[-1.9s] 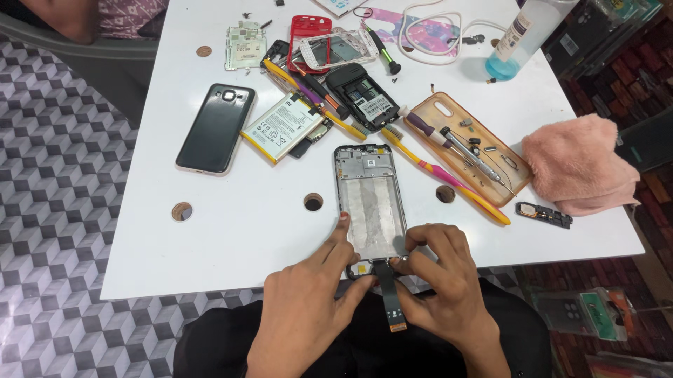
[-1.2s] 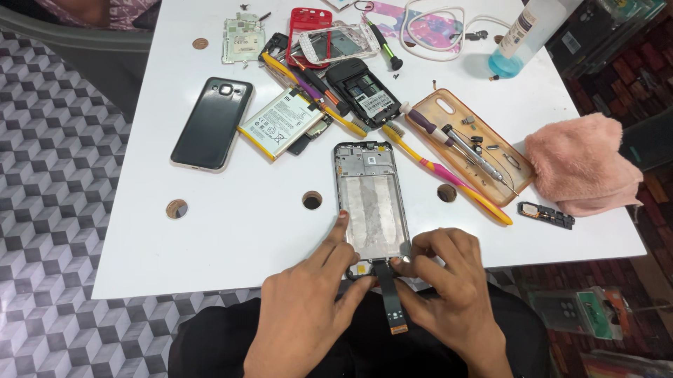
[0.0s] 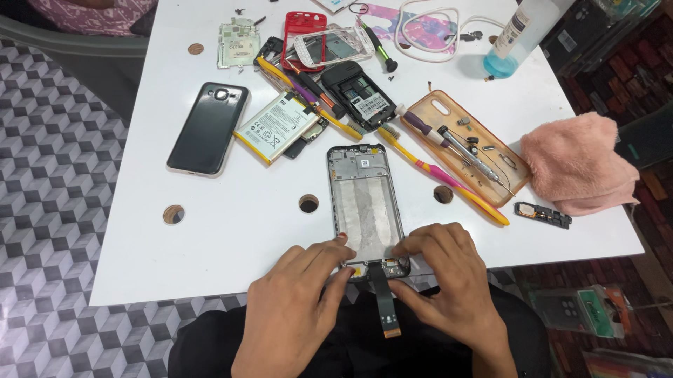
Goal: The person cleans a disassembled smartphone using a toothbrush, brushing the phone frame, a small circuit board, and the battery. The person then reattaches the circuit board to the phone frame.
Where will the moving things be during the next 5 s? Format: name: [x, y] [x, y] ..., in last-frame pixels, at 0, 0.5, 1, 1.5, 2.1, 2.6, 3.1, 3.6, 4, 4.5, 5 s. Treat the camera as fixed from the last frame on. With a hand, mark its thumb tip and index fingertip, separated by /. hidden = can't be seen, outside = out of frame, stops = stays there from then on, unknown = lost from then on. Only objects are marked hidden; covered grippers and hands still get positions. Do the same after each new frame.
white phone battery with yellow edges: [276, 126] [276, 126] [276, 126] [276, 126] [276, 126] [271, 115] [254, 96] [311, 134] [357, 182] [372, 181] [377, 184]
yellow and pink toothbrush: [442, 176] [442, 176] [442, 176] [442, 176] [442, 176] [442, 176] [438, 172] [445, 177] [424, 239] [427, 255] [446, 256]
left hand: [345, 275]/[348, 253] [362, 283]/[365, 260] [357, 269]/[359, 259] [322, 260]/[318, 257] [289, 170]/[252, 110] [257, 161]/[257, 126] [255, 128]/[238, 130] [280, 175]/[291, 154] [317, 199]/[341, 188] [342, 216]/[346, 181] [348, 218]/[354, 185]
right hand: [392, 284]/[403, 254] [388, 283]/[407, 245] [386, 292]/[409, 240] [396, 279]/[408, 257] [401, 268]/[410, 259] [404, 261]/[412, 254] [443, 191]/[454, 178] [456, 201]/[462, 184] [438, 250]/[443, 232] [447, 267]/[447, 250] [453, 265]/[463, 242]

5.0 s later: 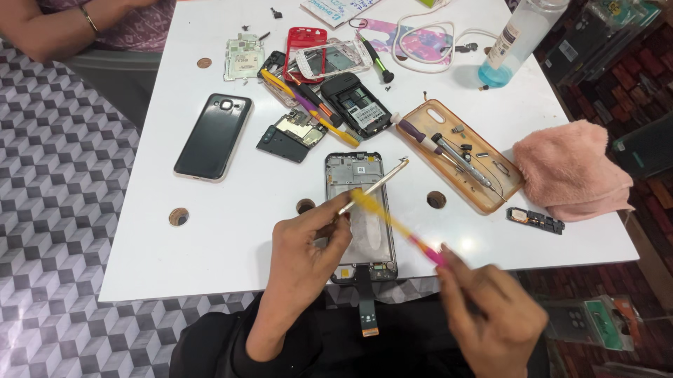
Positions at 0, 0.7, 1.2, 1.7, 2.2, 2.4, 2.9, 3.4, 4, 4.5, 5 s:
white phone battery with yellow edges: [370, 189] [354, 190] [376, 198] [375, 202] [362, 193] [362, 191] [361, 196] [336, 228] [348, 240] [320, 219] [324, 215]
yellow and pink toothbrush: [436, 258] [407, 264] [422, 258] [452, 248] [423, 264] [413, 266] [448, 256] [435, 283] [465, 257] [400, 292] [420, 289]
left hand: [343, 222]/[349, 190] [320, 201]/[325, 170] [329, 210]/[338, 180] [327, 215]/[337, 183] [306, 200]/[321, 174] [307, 200]/[323, 173] [310, 203]/[326, 178] [312, 202]/[324, 175] [328, 213]/[331, 182] [330, 230]/[318, 211] [336, 221]/[324, 215]
right hand: [443, 267]/[452, 245] [413, 269]/[424, 252] [424, 262]/[433, 253] [444, 254]/[457, 248] [421, 267]/[432, 259] [418, 266]/[431, 258] [444, 255]/[460, 245] [435, 276]/[445, 262] [466, 255]/[472, 243] [413, 281]/[421, 276] [421, 294]/[431, 284]

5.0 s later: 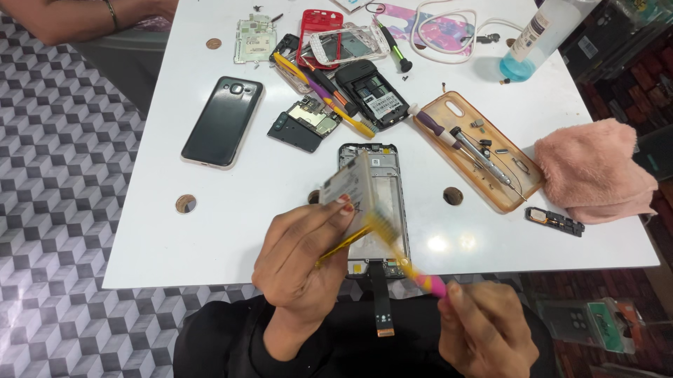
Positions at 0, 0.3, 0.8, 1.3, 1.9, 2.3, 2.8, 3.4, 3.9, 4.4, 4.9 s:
white phone battery with yellow edges: [346, 208] [346, 206] [328, 230] [336, 215] [354, 205] [353, 220] [327, 231] [357, 251] [353, 249] [350, 249] [355, 254]
yellow and pink toothbrush: [437, 288] [442, 283] [469, 268] [444, 266] [427, 284] [456, 270] [428, 277] [449, 255] [451, 285] [449, 282] [465, 257]
left hand: [354, 215]/[343, 208] [347, 217]/[347, 205] [380, 257]/[302, 206] [355, 261]/[307, 203] [370, 298]/[302, 180] [318, 294]/[297, 148] [224, 228]/[321, 151] [287, 214]/[389, 199] [282, 202]/[391, 192] [283, 198]/[386, 189] [290, 208]/[391, 197]
right hand: [437, 292]/[449, 282] [444, 281]/[448, 272] [470, 266]/[476, 249] [447, 273]/[449, 252] [444, 281]/[444, 264] [460, 274]/[463, 252] [444, 280]/[442, 258] [460, 265]/[460, 245] [480, 292]/[468, 267] [468, 280]/[465, 255] [482, 269]/[476, 246]

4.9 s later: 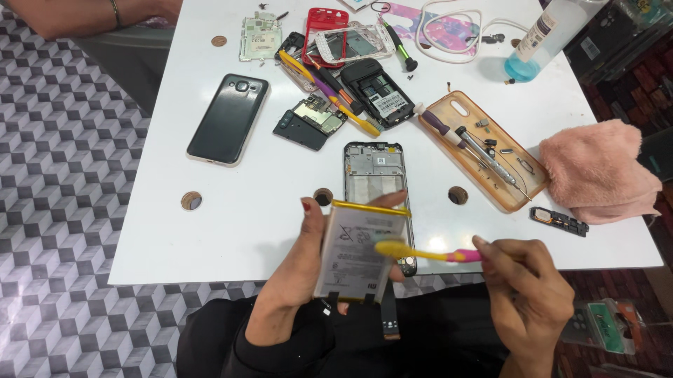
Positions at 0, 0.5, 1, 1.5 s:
yellow and pink toothbrush: [469, 255] [451, 271] [469, 247] [425, 279]
left hand: [295, 206]/[394, 195] [290, 197]/[389, 186] [309, 211]/[404, 204] [300, 207]/[406, 201]
right hand: [485, 267]/[480, 244] [479, 268]/[475, 248] [475, 260]/[475, 242] [447, 280]/[442, 261]

